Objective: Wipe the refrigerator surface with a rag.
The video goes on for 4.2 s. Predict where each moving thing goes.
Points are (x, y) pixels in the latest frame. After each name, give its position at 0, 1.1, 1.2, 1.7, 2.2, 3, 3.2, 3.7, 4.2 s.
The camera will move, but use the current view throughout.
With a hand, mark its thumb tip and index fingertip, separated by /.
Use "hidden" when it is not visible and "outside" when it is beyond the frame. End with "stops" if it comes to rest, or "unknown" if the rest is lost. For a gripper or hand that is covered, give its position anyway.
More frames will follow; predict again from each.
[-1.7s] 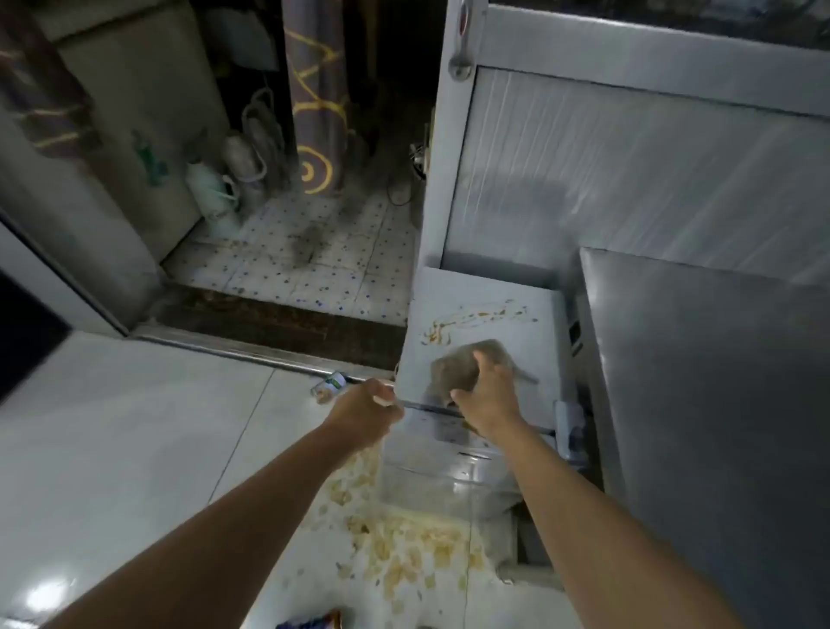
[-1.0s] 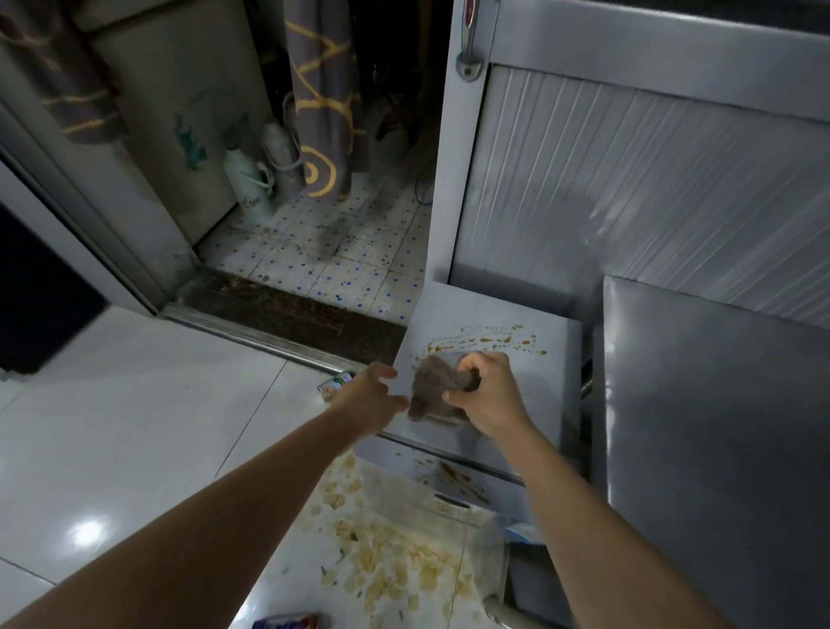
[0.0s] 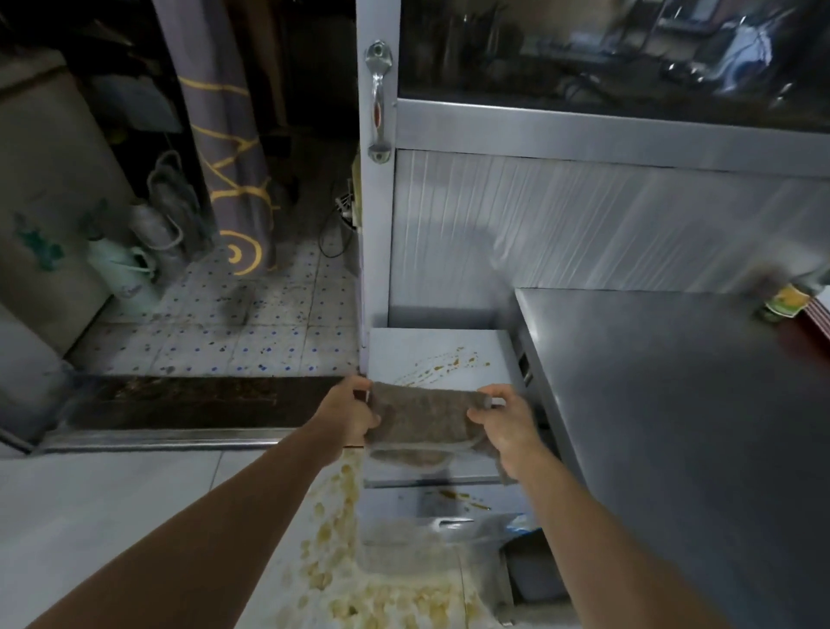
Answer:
gray-brown cleaning rag: (424, 419) (441, 364) (458, 359) (450, 363) (404, 377) (498, 489) (449, 474) (384, 479) (375, 447)
left hand: (376, 423)/(376, 395) (400, 353)/(410, 335) (395, 355)/(410, 338) (377, 372)/(393, 348) (350, 398)/(372, 367) (404, 449)/(426, 424) (394, 450)/(422, 423) (358, 451)/(375, 417) (346, 420)/(356, 390)
right hand: (466, 411)/(475, 391) (445, 355)/(467, 337) (464, 350)/(494, 332) (446, 360)/(459, 334) (394, 385)/(404, 356) (492, 505)/(511, 463) (421, 501)/(441, 466) (362, 522)/(376, 475) (359, 468)/(377, 439)

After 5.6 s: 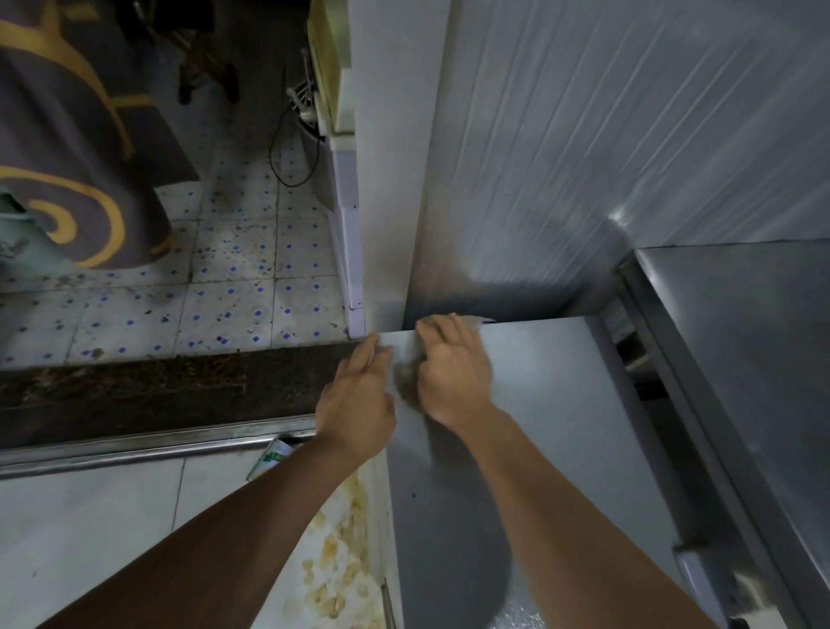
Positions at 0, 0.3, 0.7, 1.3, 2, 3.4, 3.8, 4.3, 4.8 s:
gray-brown cleaning rag: (415, 370) (503, 359) (566, 372) (586, 412) (530, 440) (392, 465) (503, 495) (597, 513) (652, 552)
left hand: (385, 392)/(388, 339) (388, 388)/(389, 332) (457, 414)/(480, 361) (468, 411)/(485, 361) (437, 494)/(412, 393) (381, 588)/(350, 447) (441, 606)/(398, 471) (476, 602)/(456, 493) (475, 603)/(452, 496)
right hand: (420, 355)/(422, 320) (510, 346)/(500, 318) (579, 355)/(589, 318) (603, 404)/(620, 362) (541, 444)/(530, 392) (385, 494)/(374, 448) (507, 492)/(494, 446) (604, 498)/(613, 445) (655, 559)/(675, 497)

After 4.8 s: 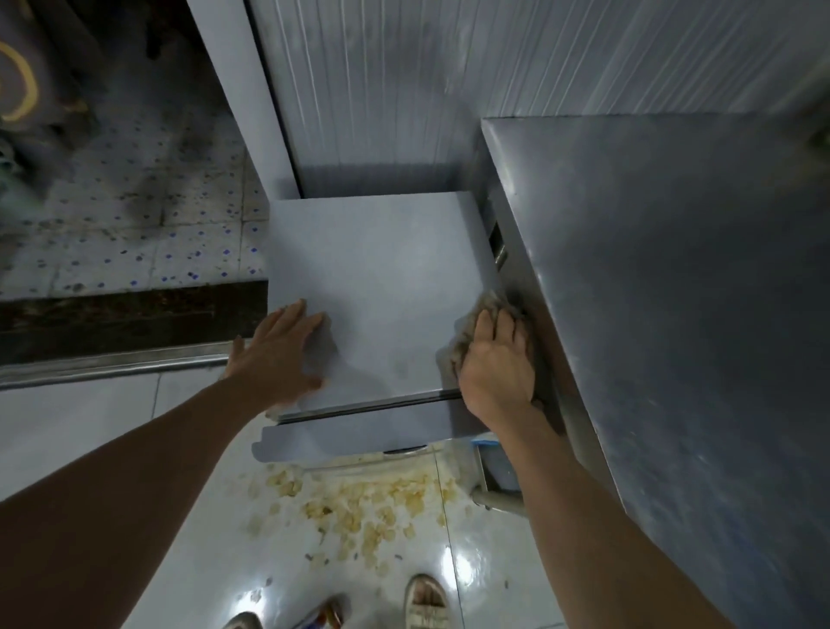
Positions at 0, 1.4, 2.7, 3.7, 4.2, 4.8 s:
gray-brown cleaning rag: (469, 344) (312, 348) (382, 414) (495, 354) (494, 406) (466, 415)
left hand: (329, 377)/(317, 307) (249, 396)/(245, 325) (294, 413)/(299, 358) (377, 395)/(387, 344) (347, 424)/(359, 370) (307, 454)/(300, 405)
right hand: (468, 346)/(491, 304) (299, 356)/(307, 308) (377, 430)/(376, 387) (463, 371)/(496, 312) (458, 444)/(488, 399) (456, 452)/(453, 406)

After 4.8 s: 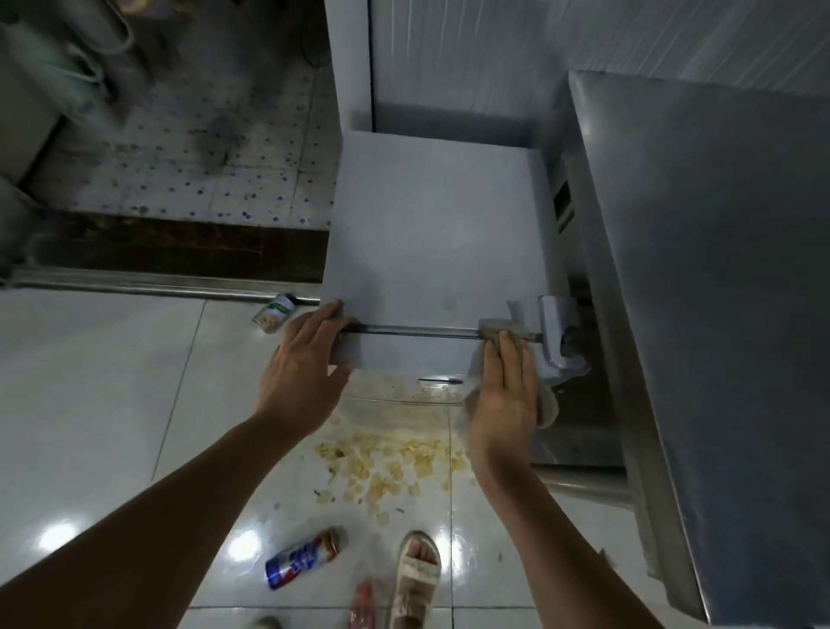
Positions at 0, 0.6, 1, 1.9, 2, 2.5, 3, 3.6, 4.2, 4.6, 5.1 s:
gray-brown cleaning rag: (506, 357) (320, 354) (323, 353) (346, 383) (344, 376) (488, 390) (517, 381) (502, 405) (455, 396) (433, 391) (389, 390)
left hand: (349, 363)/(349, 318) (271, 380)/(268, 315) (272, 367)/(269, 315) (296, 363)/(310, 342) (295, 359)/(313, 342) (321, 360)/(314, 344) (381, 366)/(397, 348) (381, 387)/(389, 368) (370, 385)/(381, 374) (362, 387)/(377, 378) (346, 390)/(338, 375)
right hand: (490, 390)/(494, 346) (317, 375)/(301, 339) (332, 372)/(301, 339) (354, 391)/(326, 380) (351, 379)/(325, 373) (483, 397)/(508, 373) (514, 380)/(546, 372) (503, 401)/(538, 403) (441, 401)/(445, 393) (418, 397)/(421, 385) (391, 399)/(373, 388)

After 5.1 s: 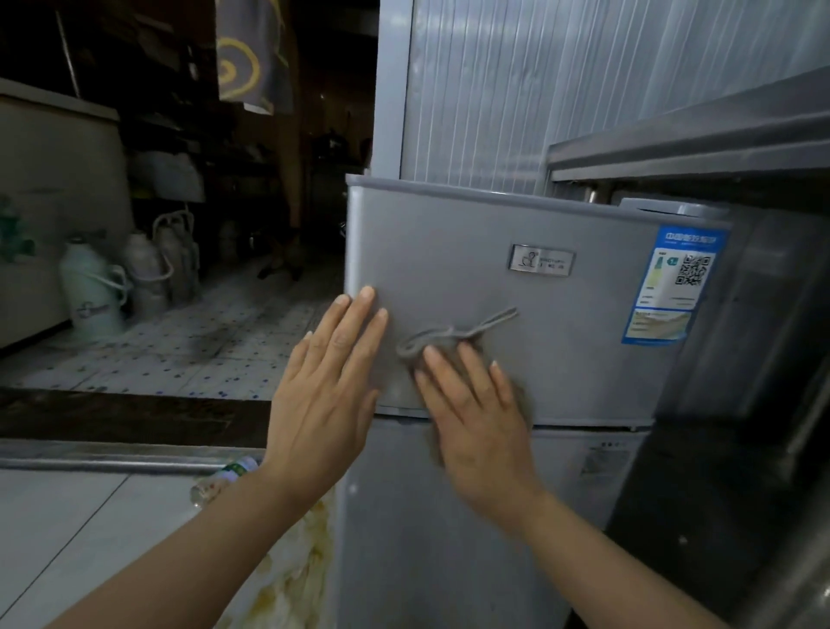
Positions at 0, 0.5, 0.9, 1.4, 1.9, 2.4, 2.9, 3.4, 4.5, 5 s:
gray-brown cleaning rag: (447, 370) (387, 323) (365, 270) (387, 419) (465, 423) (627, 435) (603, 463) (514, 458) (365, 438) (367, 543)
left hand: (371, 396)/(374, 311) (352, 389)/(317, 296) (302, 413)/(270, 332) (319, 452)/(308, 373) (360, 449)/(358, 369) (377, 440)/(354, 372) (363, 476)/(335, 404) (359, 482)/(335, 414) (305, 528)/(300, 455) (309, 558)/(303, 483)
right hand: (448, 406)/(424, 354) (382, 365)/(350, 312) (360, 311)/(341, 281) (403, 453)/(356, 418) (458, 447)/(436, 410) (608, 442)/(646, 405) (589, 467)/(629, 435) (504, 483)/(495, 441) (364, 459)/(336, 432) (380, 581)/(326, 554)

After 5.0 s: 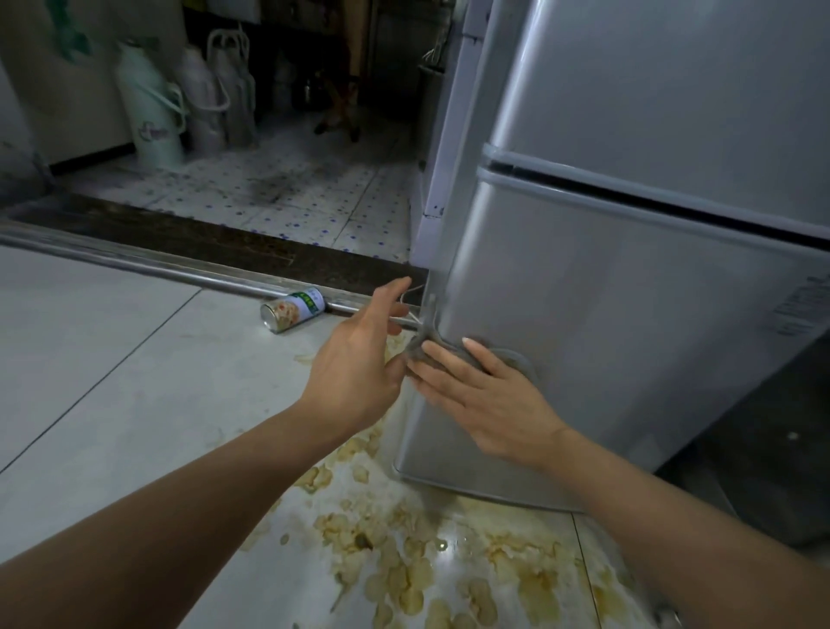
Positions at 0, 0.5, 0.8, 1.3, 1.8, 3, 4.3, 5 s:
gray-brown cleaning rag: (460, 359) (545, 345) (608, 342) (669, 351) (736, 389) (602, 459) (496, 405) (447, 430)
left hand: (405, 355)/(408, 273) (466, 343)/(438, 288) (461, 342)/(439, 302) (461, 341)/(437, 302) (461, 341)/(435, 299) (442, 388)/(422, 357) (404, 412)/(420, 386) (402, 460)/(418, 384)
right hand: (469, 399)/(417, 360) (535, 383)/(525, 342) (610, 351)/(599, 318) (660, 381)/(677, 346) (725, 415)/(747, 373) (580, 477)/(612, 442) (486, 427)/(451, 401) (443, 449)/(423, 422)

